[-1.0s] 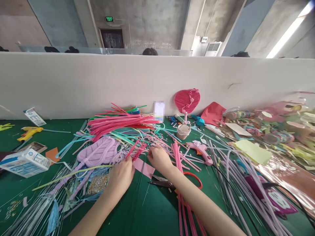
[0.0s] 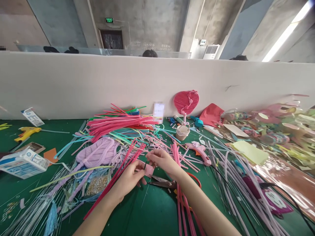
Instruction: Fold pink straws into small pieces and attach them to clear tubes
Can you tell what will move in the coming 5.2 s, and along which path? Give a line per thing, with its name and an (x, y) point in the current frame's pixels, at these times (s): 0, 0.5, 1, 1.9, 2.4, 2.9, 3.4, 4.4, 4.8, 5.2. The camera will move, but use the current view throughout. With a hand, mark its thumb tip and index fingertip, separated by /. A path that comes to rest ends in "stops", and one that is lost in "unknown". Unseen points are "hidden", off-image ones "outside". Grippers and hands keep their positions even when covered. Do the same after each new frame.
thin silver wire: (147, 189) (147, 186) (148, 185) (155, 172) (153, 174) (152, 179) (151, 181) (151, 177) (152, 175) (153, 173)
left hand: (146, 170)/(147, 170) (150, 167)/(151, 169) (149, 169)/(153, 171) (151, 176)/(154, 178) (150, 177)/(151, 178) (149, 176)/(150, 178) (149, 175)/(150, 178) (152, 176)/(156, 181) (149, 172)/(150, 184) (147, 172)/(146, 183)
right hand: (148, 155)/(145, 160) (153, 153)/(154, 156) (158, 145)/(157, 148) (166, 142)/(164, 144) (165, 143)/(163, 144) (165, 143)/(161, 142) (158, 153)/(160, 154) (155, 156)/(157, 156) (148, 163)/(147, 163) (157, 154)/(157, 158)

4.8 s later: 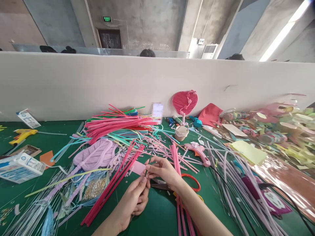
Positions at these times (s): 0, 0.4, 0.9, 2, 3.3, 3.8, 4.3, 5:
dark green floral wire stems: (146, 176) (138, 185) (137, 180) (143, 208) (146, 191) (146, 186) (147, 181) (145, 182)
thin silver wire: (151, 177) (151, 176) (150, 184) hidden hidden (157, 176) (155, 190) (156, 186)
hot pink pipe cleaner: hidden hidden (113, 187) (121, 179) (118, 184) (113, 187) stops
left hand: (148, 175)/(149, 187) (146, 175)/(145, 186) (141, 181)/(139, 179) (136, 180)/(137, 170) (145, 179)/(141, 163) (145, 180)/(142, 164) (148, 181)/(149, 176) (150, 175)/(153, 181)
right hand: (146, 166)/(146, 166) (155, 156)/(156, 160) (156, 164)/(158, 168) (152, 155)/(150, 152) (145, 165)/(145, 166) (162, 148)/(163, 153) (145, 161)/(141, 166) (150, 156)/(147, 160)

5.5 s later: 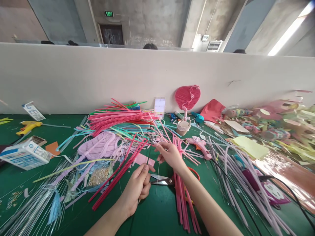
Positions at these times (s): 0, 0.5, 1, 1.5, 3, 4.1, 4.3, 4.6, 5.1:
dark green floral wire stems: (146, 178) (145, 181) (143, 177) (135, 173) (137, 164) (130, 166) (130, 167) (121, 165) (129, 166)
thin silver wire: (158, 174) (158, 168) (154, 141) (151, 142) (146, 124) (144, 129) (145, 128) (141, 134) (143, 137)
left hand: (150, 162)/(152, 171) (154, 169)/(155, 169) (148, 161)/(149, 169) (142, 153)/(142, 153) (143, 125)/(141, 127) (137, 126)/(135, 129) (137, 126)/(134, 129) (135, 130)/(134, 131) (142, 134)/(140, 134)
right hand: (155, 143)/(154, 149) (163, 145)/(162, 140) (161, 141)/(156, 140) (173, 135)/(164, 140) (157, 116)/(154, 123) (153, 125)/(153, 125) (155, 125)/(155, 125) (153, 138)/(142, 135) (147, 142)/(139, 139)

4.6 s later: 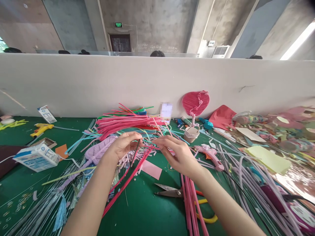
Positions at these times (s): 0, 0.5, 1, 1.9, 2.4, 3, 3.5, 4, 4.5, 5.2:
dark green floral wire stems: (129, 174) (138, 175) (146, 177) (148, 179) (146, 181) (144, 182) (145, 185) stops
thin silver wire: (150, 141) (151, 143) (155, 142) (158, 145) (155, 146) (154, 150) (157, 140) (156, 134) (155, 139) (156, 134)
left hand: (143, 137)/(141, 138) (149, 140)/(147, 140) (156, 141)/(153, 141) (159, 143)/(156, 144) (159, 144)/(155, 148) (157, 151)/(154, 150) (151, 141)/(152, 143) (147, 133)/(146, 137) (145, 141)/(148, 145) (139, 138)/(137, 142)
right hand: (162, 146)/(151, 142) (155, 150)/(147, 147) (157, 145)/(154, 144) (161, 146)/(159, 148) (158, 150)/(154, 146) (158, 153)/(155, 152) (159, 145)/(161, 148) (163, 135)/(166, 140) (158, 139)/(161, 143) (167, 133)/(170, 139)

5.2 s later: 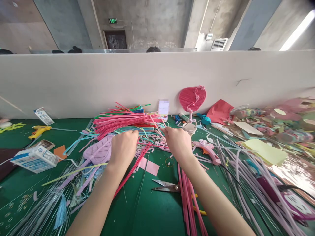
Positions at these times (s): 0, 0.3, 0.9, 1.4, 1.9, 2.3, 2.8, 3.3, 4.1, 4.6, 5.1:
thin silver wire: (152, 131) (150, 133) (151, 136) (151, 131) (152, 136) (152, 137) (149, 132) (147, 133) (151, 138) (148, 134) (147, 137)
left hand: (135, 136)/(134, 140) (140, 137)/(130, 135) (145, 137)/(143, 142) (140, 132)/(137, 139) (148, 138)/(148, 131) (141, 144)/(145, 144) (140, 136)/(139, 140) (118, 143)/(122, 145) (143, 142)/(144, 145) (138, 134)/(135, 140) (137, 141)/(133, 143)
right hand: (163, 130)/(167, 136) (161, 135)/(165, 139) (154, 137)/(160, 141) (159, 131)/(164, 138) (157, 139)/(162, 144) (156, 141)/(158, 143) (157, 134)/(161, 138) (167, 133)/(169, 137) (156, 141)/(157, 146) (158, 134)/(161, 141) (161, 139)/(160, 142)

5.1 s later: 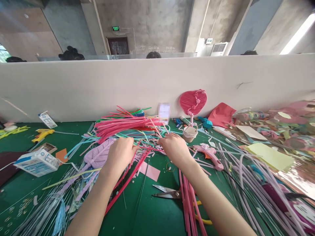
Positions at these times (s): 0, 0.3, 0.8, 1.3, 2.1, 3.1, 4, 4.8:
thin silver wire: (148, 141) (150, 142) (148, 138) (146, 136) (146, 134) (146, 133) (143, 135) (178, 171)
left hand: (138, 145)/(134, 147) (146, 146)/(142, 151) (141, 139)/(138, 144) (133, 136)/(131, 142) (129, 134)/(125, 144) (127, 132)/(122, 142) (120, 133)/(120, 133) (136, 166)/(136, 172)
right hand: (161, 143)/(161, 146) (155, 145)/(158, 147) (154, 139)/(161, 146) (158, 135)/(165, 144) (161, 134)/(167, 143) (166, 134)/(169, 143) (161, 138)/(162, 148) (229, 181)/(230, 186)

